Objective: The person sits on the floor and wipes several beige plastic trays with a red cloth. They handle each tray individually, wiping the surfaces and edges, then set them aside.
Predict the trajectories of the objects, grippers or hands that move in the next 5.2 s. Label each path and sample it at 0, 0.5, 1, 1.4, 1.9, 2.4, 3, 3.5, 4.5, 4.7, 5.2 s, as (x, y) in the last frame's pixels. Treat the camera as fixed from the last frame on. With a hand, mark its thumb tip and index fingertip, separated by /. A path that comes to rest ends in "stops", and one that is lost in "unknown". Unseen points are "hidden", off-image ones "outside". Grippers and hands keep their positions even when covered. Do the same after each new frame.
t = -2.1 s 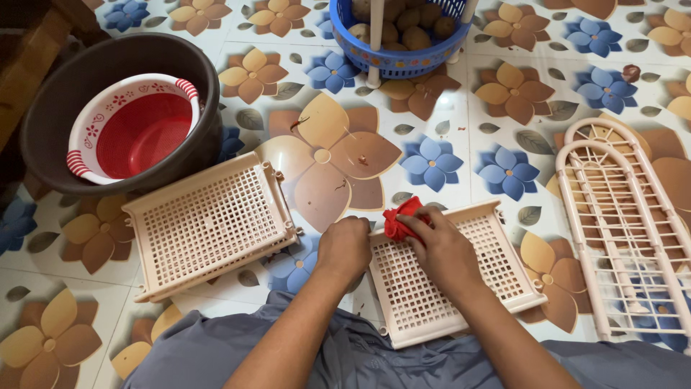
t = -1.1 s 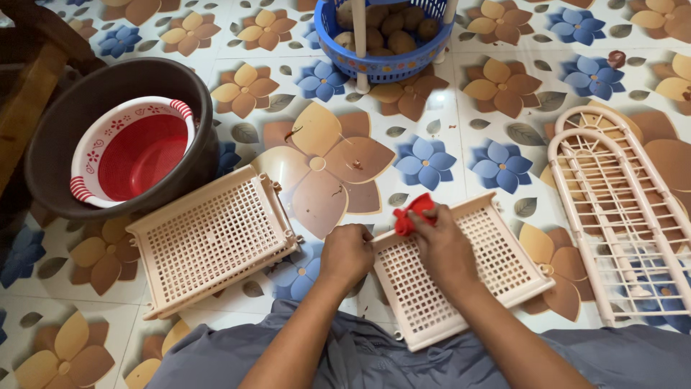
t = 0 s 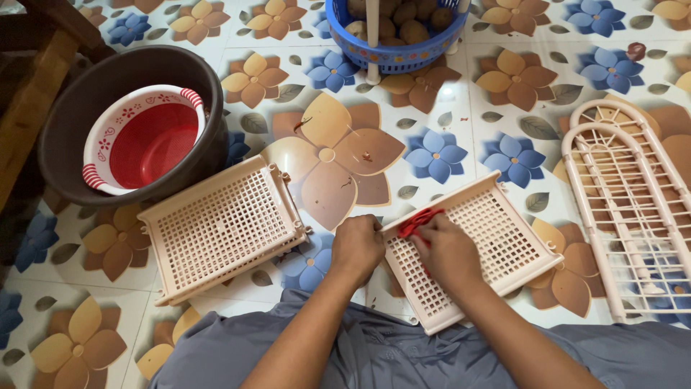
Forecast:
red cloth: (419, 223) (434, 214) (487, 190) (412, 227) (429, 219) (472, 205) (393, 239) (425, 226) (444, 216) (415, 230) (397, 248)
beige perforated plastic tray: (468, 254) (464, 254) (463, 257) (464, 256) (455, 260) stops
left hand: (377, 234)/(379, 230) (369, 234)/(374, 227) (372, 234)/(374, 229) (371, 238)/(371, 231) (364, 244)/(367, 232) (372, 237)/(365, 230) (372, 236)/(363, 232) (365, 238)/(371, 234) (371, 235)/(366, 237) (370, 234)/(367, 236) (361, 235)/(370, 225)
right hand: (412, 237)/(418, 232) (435, 228)/(437, 219) (477, 207)/(484, 199) (411, 246)/(414, 236) (427, 235)/(430, 230) (458, 219)/(472, 208) (382, 262)/(388, 252) (418, 243)/(423, 237) (431, 235)/(436, 224) (406, 248)/(409, 239) (392, 273)/(395, 260)

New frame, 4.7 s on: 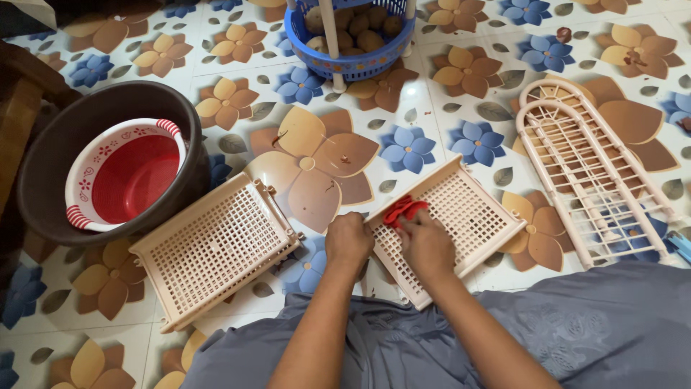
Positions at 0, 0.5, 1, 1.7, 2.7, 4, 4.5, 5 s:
red cloth: (404, 212) (390, 231) (449, 196) (447, 208) (381, 217) (465, 194) (405, 231) (469, 217)
beige perforated plastic tray: (444, 231) (443, 232) (440, 235) (440, 236) (432, 210) (434, 209) (442, 207) (432, 212)
left hand: (364, 223)/(360, 227) (355, 226)/(362, 216) (357, 229)/(360, 225) (360, 229)/(360, 228) (366, 228)/(362, 220) (401, 250)/(373, 210) (393, 252)/(369, 209) (400, 255)/(367, 205)
right hand: (399, 230)/(399, 221) (390, 254)/(391, 243) (450, 212)/(446, 201) (441, 225)/(445, 214) (387, 241)/(381, 228) (487, 208)/(475, 195) (411, 248)/(411, 234) (480, 236)/(479, 228)

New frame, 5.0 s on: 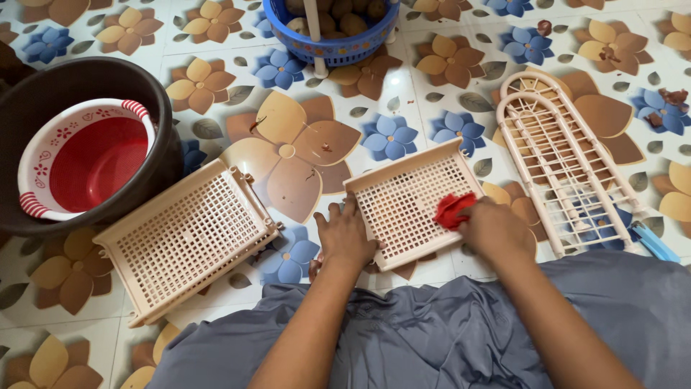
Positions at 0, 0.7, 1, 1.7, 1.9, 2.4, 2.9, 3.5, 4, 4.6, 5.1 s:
red cloth: (453, 211) (398, 233) (415, 239) (487, 160) (482, 153) (444, 160) (440, 150) (431, 133) (420, 140) (446, 126) (443, 135)
beige perforated plastic tray: (417, 205) (424, 199) (420, 193) (475, 173) (507, 175) (497, 193) (490, 189) (477, 160) (478, 162) (478, 162) (474, 171)
left hand: (383, 249)/(350, 197) (370, 245)/(355, 202) (381, 236)/(356, 205) (423, 202)/(428, 184) (424, 200)/(422, 180) (424, 200)/(414, 187) (416, 193)/(406, 184) (412, 173)/(400, 168) (412, 173)/(402, 169) (415, 170)/(401, 166) (410, 174)/(399, 171)
right hand: (464, 230)/(463, 221) (396, 258)/(399, 242) (441, 260)/(422, 235) (504, 183)/(502, 145) (482, 196)/(498, 148) (462, 197)/(452, 153) (452, 185)/(445, 141) (443, 159)/(435, 123) (428, 166)/(424, 133) (446, 152)/(450, 122) (458, 157)/(448, 129)

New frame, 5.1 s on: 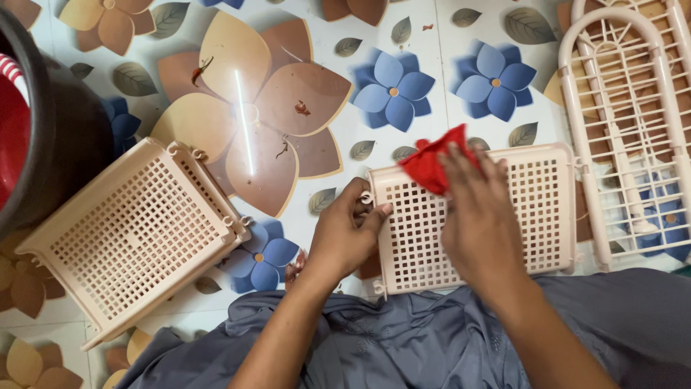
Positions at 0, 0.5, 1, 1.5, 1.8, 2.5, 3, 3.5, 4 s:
red cloth: (437, 161) (513, 149) (426, 162) (391, 175) (425, 170) (481, 179) (475, 193) (499, 225) (436, 244)
beige perforated plastic tray: (473, 220) (464, 226) (457, 223) (462, 219) (454, 226) (430, 234) (436, 255) (445, 277) (451, 282)
left hand: (388, 208)/(376, 191) (378, 208)/(365, 190) (375, 204)/(365, 188) (371, 206)/(369, 188) (370, 204)/(368, 190) (350, 205)/(342, 186) (355, 231)/(342, 203) (367, 265)/(351, 223) (375, 264)/(361, 224)
right hand: (454, 199)/(446, 154) (508, 175)/(525, 147) (412, 209)/(430, 153) (390, 240)/(384, 188) (412, 220)/(427, 167) (472, 201)/(483, 172) (492, 217)/(495, 190) (506, 240)/(511, 214) (429, 274)/(438, 237)

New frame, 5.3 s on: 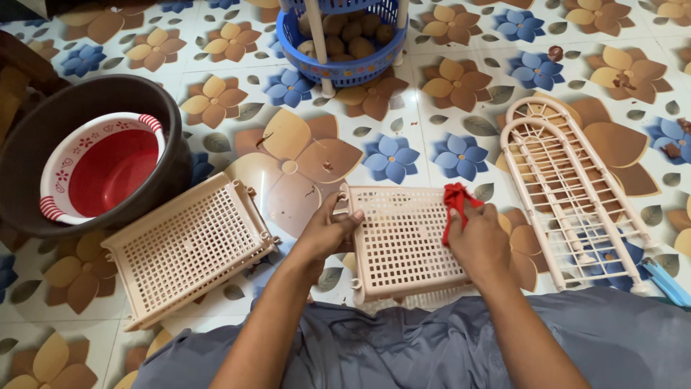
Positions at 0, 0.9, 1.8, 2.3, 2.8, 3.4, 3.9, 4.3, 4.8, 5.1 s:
red cloth: (457, 205) (376, 226) (442, 206) (428, 211) (389, 226) (410, 218) (460, 203) (498, 190) (496, 208) (488, 207)
beige perforated plastic tray: (421, 240) (426, 234) (397, 223) (389, 220) (399, 218) (404, 218) (400, 215) (405, 177) (414, 178) (413, 180)
left hand: (361, 216)/(350, 197) (352, 210)/(353, 201) (328, 195)/(327, 190) (320, 195)/(322, 191) (328, 202)/(330, 201) (334, 203)/(333, 201) (346, 200)/(335, 189) (350, 198)/(340, 178) (352, 212)/(356, 199) (348, 220)/(352, 204)
right hand: (453, 213)/(461, 204) (376, 248)/(379, 233) (441, 217)/(450, 207) (429, 225)/(436, 211) (389, 247)/(399, 231) (413, 232)/(420, 218) (464, 210)/(471, 204) (515, 180)/(501, 192) (492, 181)/(492, 186) (493, 187)/(499, 177)

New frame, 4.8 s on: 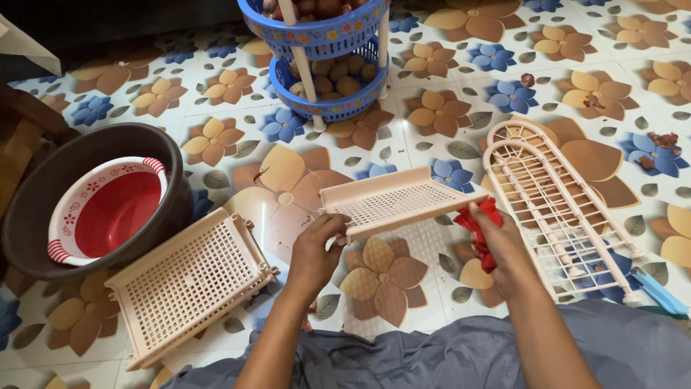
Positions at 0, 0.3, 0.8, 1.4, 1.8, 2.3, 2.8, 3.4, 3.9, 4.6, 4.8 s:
red cloth: (479, 227) (473, 227) (466, 244) (455, 242) (455, 230) (453, 202) (414, 226) (272, 268) (270, 278) (466, 267) (485, 255)
beige perforated plastic tray: (402, 203) (402, 205) (391, 220) (386, 208) (385, 189) (388, 159) stops
beige perforated plastic tray: (190, 283) (190, 283) (190, 283) (190, 283) (190, 283) (190, 283) (190, 283) (174, 288) (182, 277) (362, 250) (390, 251)
left hand: (343, 238)/(346, 225) (340, 246)/(343, 231) (345, 290)/(342, 249) (340, 259)/(335, 244) (336, 233)/(331, 223) (337, 210)/(330, 191) (221, 237)/(227, 233) (144, 308)/(122, 323) (143, 303)/(142, 312) (308, 306)/(300, 306) (344, 276)/(336, 294)
right hand: (473, 202)/(474, 207) (474, 207)/(481, 198) (463, 220)/(460, 218) (449, 222)/(457, 219) (447, 205)/(444, 207) (447, 197)/(461, 179) (408, 223)/(407, 206) (254, 265)/(267, 248) (243, 272)/(254, 264) (442, 256)/(447, 251) (468, 245)/(481, 235)

